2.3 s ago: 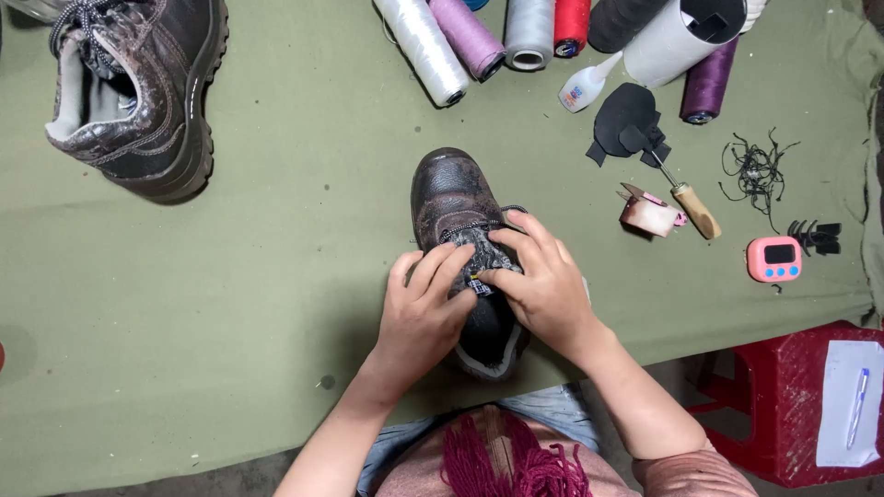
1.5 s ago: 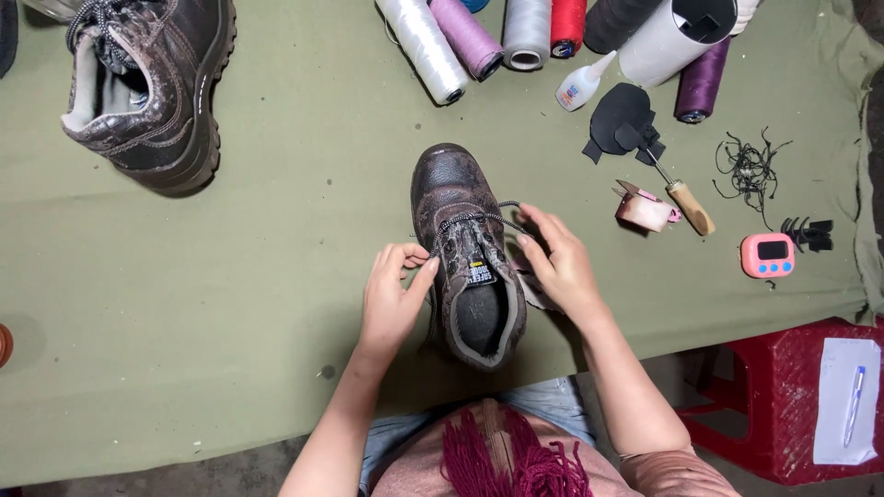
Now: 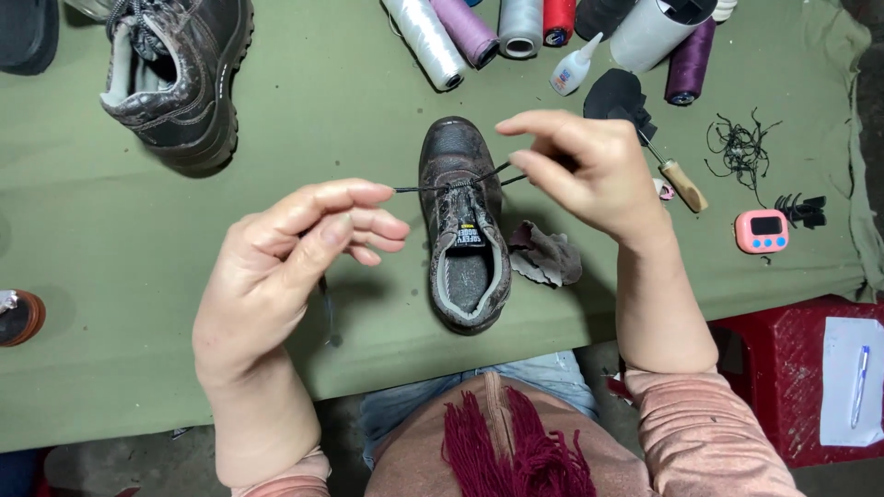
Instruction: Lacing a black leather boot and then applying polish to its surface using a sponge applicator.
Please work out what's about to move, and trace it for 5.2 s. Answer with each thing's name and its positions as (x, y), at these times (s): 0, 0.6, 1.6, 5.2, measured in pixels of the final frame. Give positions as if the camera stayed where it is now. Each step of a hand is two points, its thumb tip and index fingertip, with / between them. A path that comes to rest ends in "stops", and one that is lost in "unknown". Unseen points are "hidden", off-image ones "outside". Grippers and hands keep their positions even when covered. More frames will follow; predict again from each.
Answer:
black speckled shoelace: (456, 185) (478, 189) (551, 197) (562, 177)
left hand: (345, 222)/(383, 194) (162, 332)/(120, 172) (370, 9)/outside (658, 46)/(695, 20)
right hand: (515, 154)/(505, 128) (745, 205)/(737, 204) (577, 147)/(599, 115) unknown

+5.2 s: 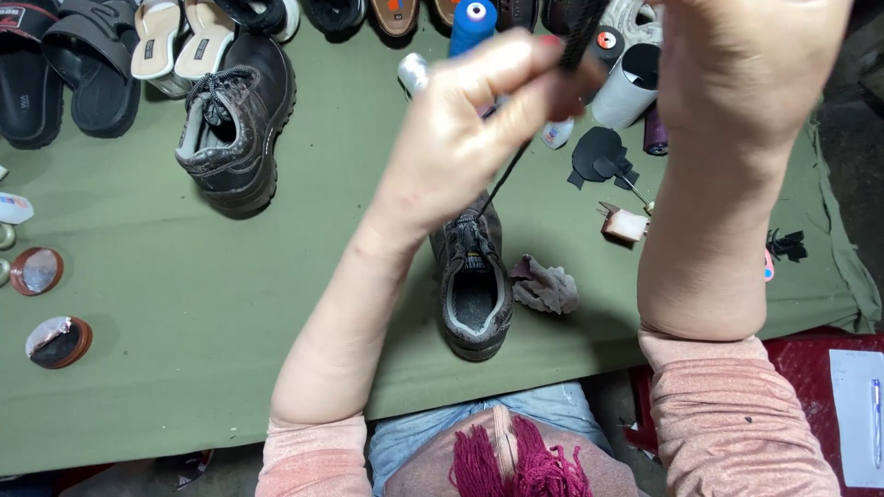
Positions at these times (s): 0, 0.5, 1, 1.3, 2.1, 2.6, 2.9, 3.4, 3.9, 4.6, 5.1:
black speckled shoelace: (514, 163) (505, 153) (483, 174) (460, 190) (496, 201) (504, 220) (497, 210) (494, 215) (504, 225) (555, 180) (506, 185)
left hand: (566, 83)/(595, 70) (461, 218)/(473, 216) (465, 212)/(474, 209) (460, 208)/(461, 201) (494, 233)/(492, 214) (493, 232)/(499, 221) (454, 194)/(462, 173) (457, 221)/(465, 205) (460, 217)/(464, 206) (559, 205)/(573, 161) (505, 197)/(509, 184)

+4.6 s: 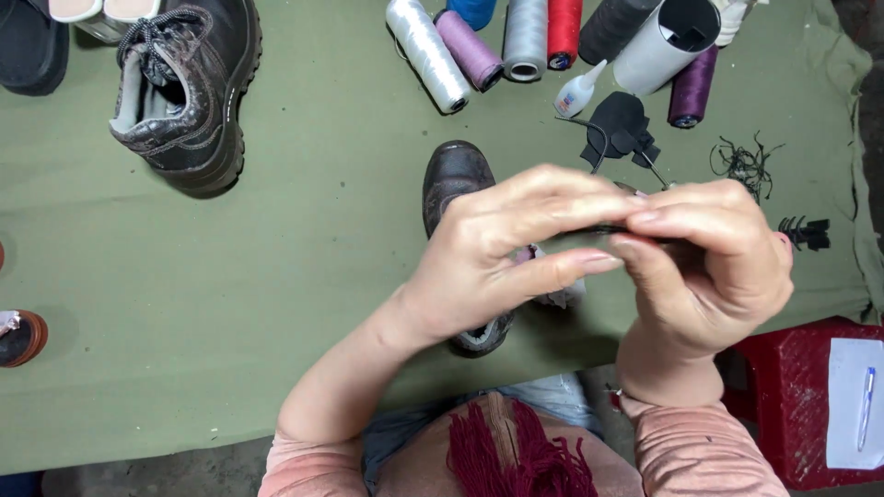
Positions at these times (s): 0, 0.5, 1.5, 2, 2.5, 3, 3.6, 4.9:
black speckled shoelace: (608, 232) (538, 230) (484, 219) (484, 216) (501, 222) (503, 227) (485, 217) (454, 215)
left hand: (608, 262)/(634, 206) (533, 239)/(539, 222) (465, 227)/(470, 219) (472, 226)/(477, 220) (439, 213)/(439, 188) (453, 217)/(463, 209) (443, 236)/(440, 220) (450, 242)/(448, 228)
right hand: (616, 227)/(646, 220) (561, 231)/(580, 210) (498, 235)/(494, 225) (495, 230)/(493, 217) (736, 197)/(739, 198) (723, 257)/(731, 247) (569, 137)/(575, 133) (472, 221)/(470, 218)

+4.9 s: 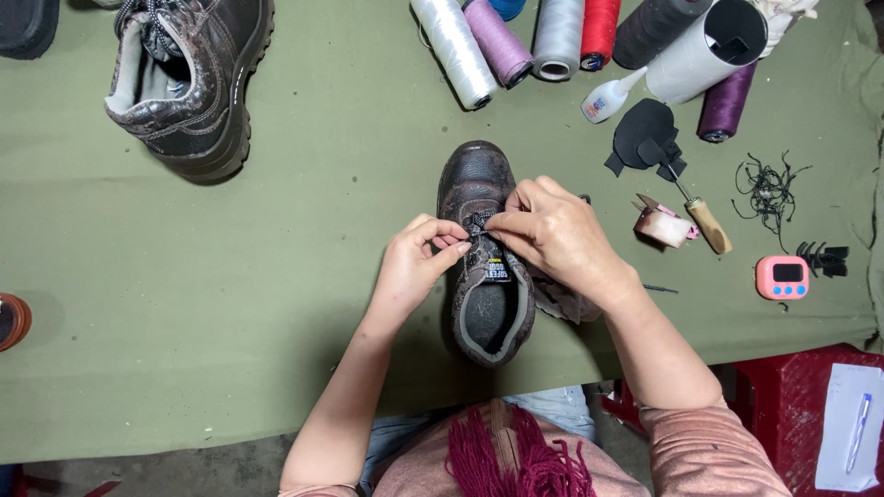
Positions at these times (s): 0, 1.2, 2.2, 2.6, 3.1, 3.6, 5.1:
black speckled shoelace: (478, 226) (471, 229) (457, 238) (466, 237) (484, 227) (499, 228) (501, 232)
left hand: (466, 250)/(465, 235) (469, 243)/(465, 230) (121, 352)/(125, 339) (319, 277)/(296, 245) (451, 243)/(445, 247) (488, 233)/(486, 233) (485, 282)/(469, 257)
right hand: (494, 232)/(492, 229) (479, 227)/(487, 238) (537, 246)/(533, 245) (530, 242)/(525, 238) (551, 223)/(545, 227) (520, 218)/(518, 222) outside

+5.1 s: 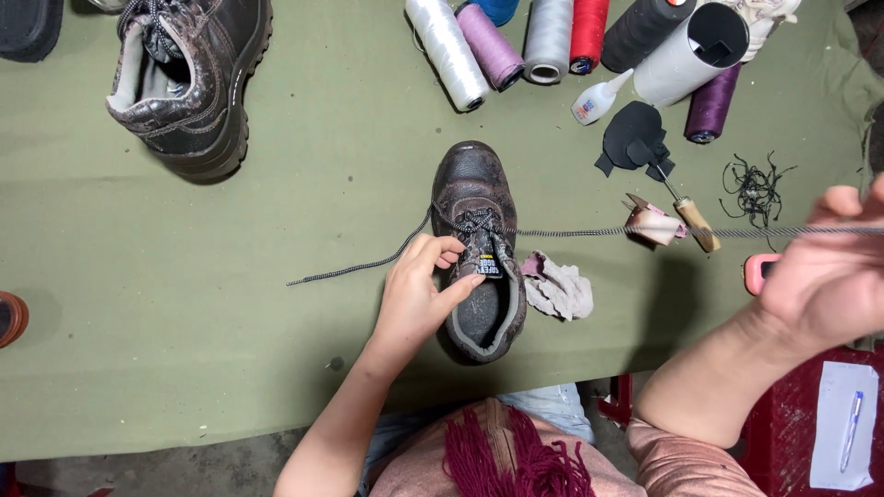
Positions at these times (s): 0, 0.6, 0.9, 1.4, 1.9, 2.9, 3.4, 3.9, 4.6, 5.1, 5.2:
black speckled shoelace: (495, 231) (477, 225) (477, 236) (475, 236) (465, 236) (442, 254) (429, 250) (440, 237) (445, 240) (490, 241) (489, 240)
left hand: (478, 278)/(463, 254) (473, 275)/(459, 252) (462, 272)/(456, 231) (462, 267)/(469, 244) (463, 264)/(464, 244) (198, 323)/(189, 304) (242, 324)/(232, 295) (429, 234)/(444, 221) (210, 240)/(229, 224) (486, 256)/(493, 224) (479, 248)/(492, 224)
right hand: outside (542, 220)/(526, 206) (495, 245)/(491, 236) (493, 251)/(493, 248) (473, 254)/(476, 252) (490, 216)/(482, 199) (448, 227)/(419, 212) (464, 267)/(439, 221) (518, 255)/(508, 243) (508, 262)/(505, 247) (509, 261)/(505, 247)

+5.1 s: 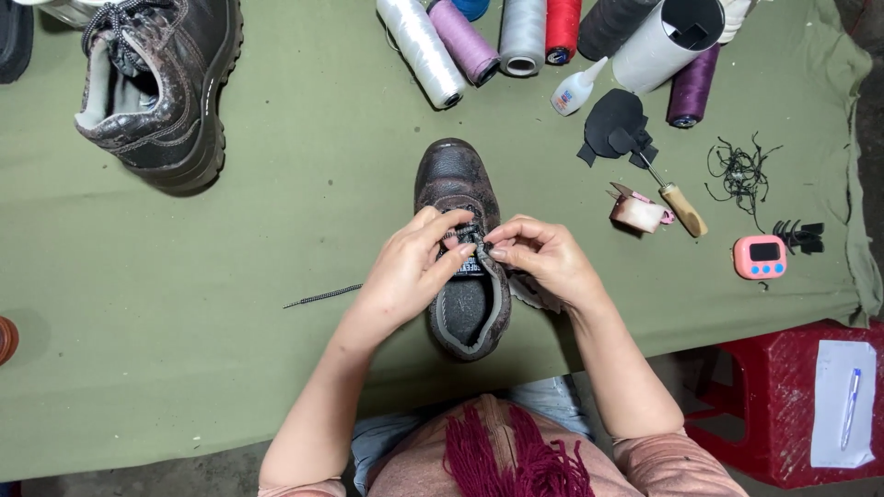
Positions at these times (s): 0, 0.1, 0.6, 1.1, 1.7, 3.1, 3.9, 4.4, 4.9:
black speckled shoelace: (467, 235) (466, 233) (471, 230) (471, 238) (468, 239) (538, 237) (465, 248) (444, 229) (463, 242)
left hand: (464, 250)/(469, 218) (456, 242)/(468, 218) (470, 243)/(477, 238) (484, 244)/(490, 229) (398, 273)/(403, 280) (558, 249)/(519, 199) (462, 227)/(490, 248) (452, 216)/(469, 199) (358, 259)/(376, 276)
right hand: (490, 254)/(486, 240) (491, 254)/(487, 240) (488, 249)/(484, 236) (489, 251)/(487, 236) (788, 208)/(776, 212) outside (496, 248)/(487, 233) (467, 207)/(455, 219) (621, 193)/(610, 198)

